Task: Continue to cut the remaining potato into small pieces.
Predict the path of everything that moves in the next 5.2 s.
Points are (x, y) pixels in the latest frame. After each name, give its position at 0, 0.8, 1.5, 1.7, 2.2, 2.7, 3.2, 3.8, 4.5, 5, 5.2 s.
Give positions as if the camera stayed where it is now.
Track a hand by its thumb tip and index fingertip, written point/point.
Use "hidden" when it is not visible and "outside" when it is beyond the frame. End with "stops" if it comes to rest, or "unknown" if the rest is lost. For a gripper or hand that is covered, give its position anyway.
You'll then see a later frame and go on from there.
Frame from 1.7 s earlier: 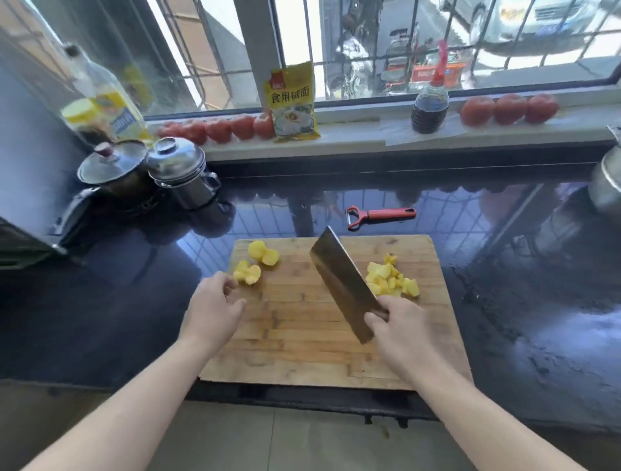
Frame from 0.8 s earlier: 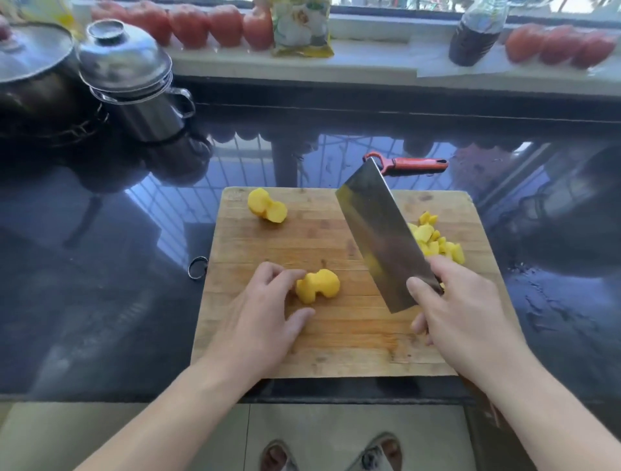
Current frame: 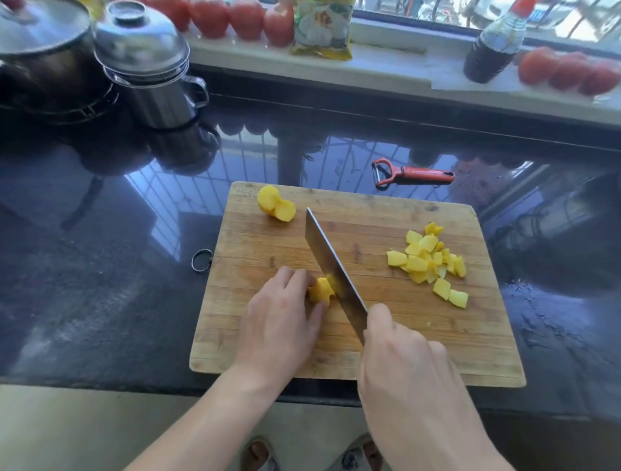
steel cleaver with wooden handle: (340, 279) (426, 241) (394, 287) (389, 287) (396, 286) (391, 273) (394, 293) (393, 278) (373, 271) (390, 291) (392, 297)
peeled yellow potato piece: (323, 288) (339, 281) (373, 304) (374, 299) (375, 295) (368, 293) (373, 297) (373, 297) (374, 304) (371, 300) (372, 300)
left hand: (324, 301)/(314, 289) (341, 275)/(327, 251) (369, 320)/(366, 310) (352, 312)/(366, 315) (359, 307)/(371, 299) (360, 307)/(368, 303) (359, 308)/(369, 303) (358, 306)/(366, 303) stops
right hand: (371, 332)/(365, 347) (446, 272)/(447, 293) (439, 327)/(452, 344) (448, 327)/(464, 336) (437, 326)/(447, 340) (428, 311)/(435, 326) (442, 346)/(457, 359) (428, 322)/(444, 338) (410, 312)/(414, 322) (433, 350)/(444, 356) (440, 372)/(456, 367)

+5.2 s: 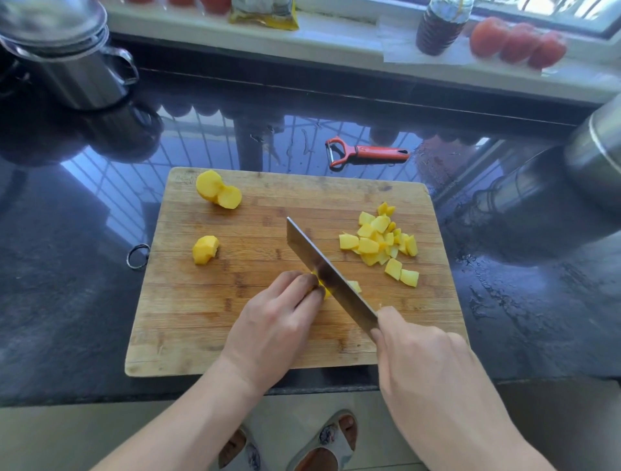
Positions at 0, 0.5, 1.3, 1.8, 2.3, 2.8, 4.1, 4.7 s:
steel cleaver with wooden handle: (336, 283) (336, 253) (314, 263) (330, 278) (310, 259) (324, 272) (325, 275) (304, 256)
left hand: (306, 294)/(316, 292) (310, 293)/(313, 293) (303, 295)/(315, 298) (305, 294)/(312, 299) (301, 294)/(311, 300) (302, 294)/(310, 300) (302, 294)/(309, 306) (299, 293)/(307, 306)
right hand: (384, 354)/(394, 350) (366, 293)/(372, 306) (355, 301)/(355, 306) (376, 348)/(384, 343) (351, 302)/(351, 305) (369, 324)/(378, 331) (363, 317)/(374, 332) (346, 293)/(351, 301)

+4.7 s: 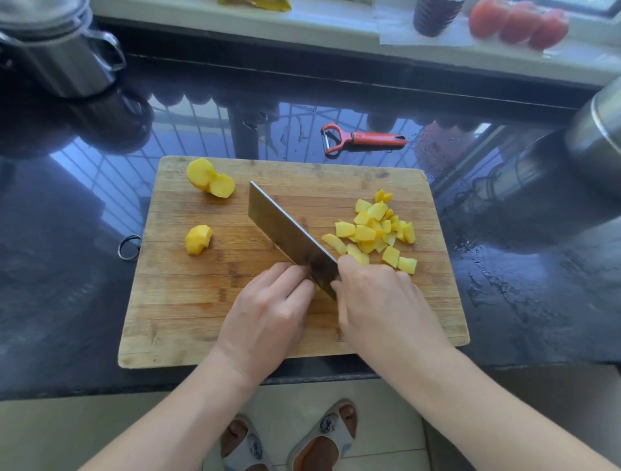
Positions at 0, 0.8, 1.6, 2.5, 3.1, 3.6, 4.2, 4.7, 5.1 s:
steel cleaver with wooden handle: (298, 244) (321, 271) (354, 219) (328, 267) (313, 262) (323, 271) (324, 277) (307, 258) (352, 211)
peeled yellow potato piece: (316, 286) (315, 286) (311, 281) (328, 295) (329, 296) (331, 297) (333, 299) (332, 296) (326, 296)
left hand: (294, 282)/(303, 295) (296, 282)/(303, 296) (301, 273)/(299, 283) (319, 294)/(328, 306) (319, 300)/(329, 308) (324, 294)/(331, 306) (322, 296)/(331, 307) (323, 299)/(334, 308) (315, 297)/(325, 302)
right hand: (341, 281)/(347, 289) (367, 317)/(378, 328) (385, 255)/(402, 269) (373, 301)/(397, 320) (361, 298)/(376, 308) (374, 307)/(393, 321) (380, 317)/(395, 327) (354, 296)/(367, 306) (400, 245)/(416, 261)

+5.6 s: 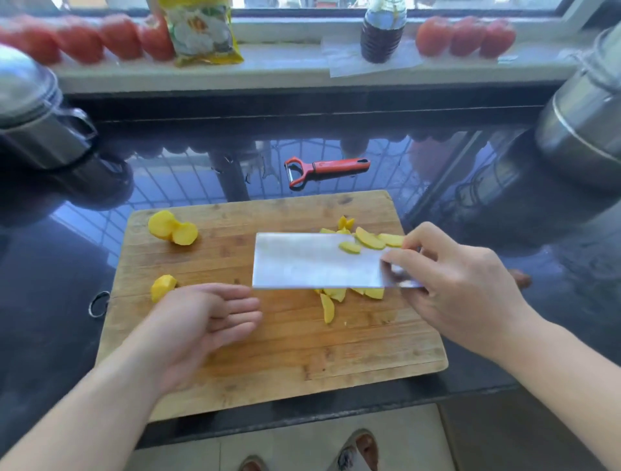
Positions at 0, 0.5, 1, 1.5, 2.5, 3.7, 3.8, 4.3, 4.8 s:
steel cleaver with wooden handle: (330, 261) (342, 295) (346, 302) (333, 301) (334, 271) (246, 304) (245, 304) (256, 302) (249, 302)
peeled yellow potato piece: (163, 287) (163, 287) (163, 287) (163, 287) (239, 303) (264, 315) stops
left hand: (224, 314)/(248, 291) (323, 285)/(350, 259) (326, 266)/(358, 241) (272, 237)/(308, 218) (239, 307)/(243, 273) (245, 332)/(252, 314) stops
right hand: (409, 268)/(397, 265) (382, 270)/(374, 287) (392, 273)/(383, 295) (417, 309)/(403, 308) (365, 303)/(371, 322) (302, 341)/(303, 355) (306, 341)/(304, 349) (331, 341)/(325, 344) (303, 325)/(315, 342)

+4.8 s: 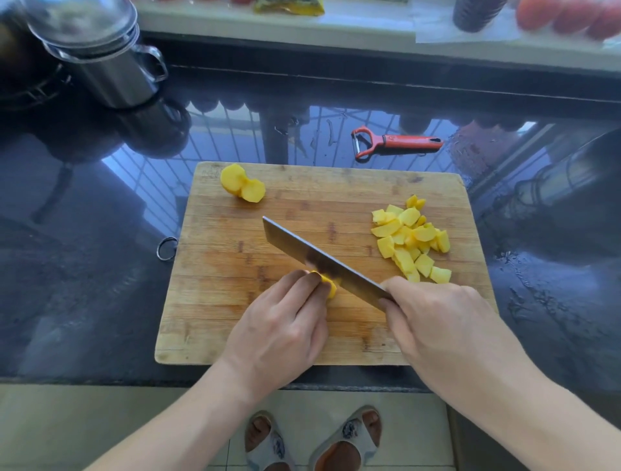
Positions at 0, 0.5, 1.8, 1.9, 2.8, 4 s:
steel cleaver with wooden handle: (330, 268) (319, 267) (311, 253) (321, 259) (316, 254) (330, 260)
right hand: (385, 299)/(397, 317) (388, 315)/(391, 320) (363, 282)/(373, 298) (372, 290)/(385, 308) (362, 282)/(377, 300) (374, 292)/(393, 313)

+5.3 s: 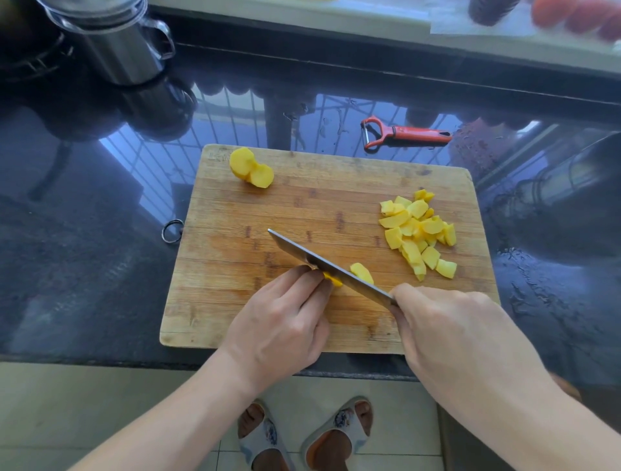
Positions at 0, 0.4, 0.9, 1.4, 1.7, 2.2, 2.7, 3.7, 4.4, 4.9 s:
steel cleaver with wooden handle: (335, 271) (309, 252) (329, 265) (315, 259) (312, 255) (374, 234) (362, 228) (407, 174) (337, 273) (335, 272)
peeled yellow potato piece: (332, 279) (335, 283) (332, 281) (331, 282) (331, 283) (330, 284) (324, 278) (332, 293) stops
left hand: (310, 299)/(321, 280) (312, 302)/(322, 280) (311, 301)/(320, 280) (310, 301)/(320, 280) (309, 302)/(318, 284) (308, 289)/(319, 276) (317, 281)/(310, 296) (314, 294)/(328, 306) (322, 289)/(330, 302) (319, 290)/(330, 301)
right hand: (407, 320)/(408, 325) (367, 291)/(373, 297) (384, 301)/(398, 317) (372, 296)/(376, 304) (366, 298)/(370, 303) (407, 274)/(423, 295) (392, 265)/(400, 284) (428, 226)/(425, 244) (379, 299)/(406, 324) (377, 298)/(396, 317)

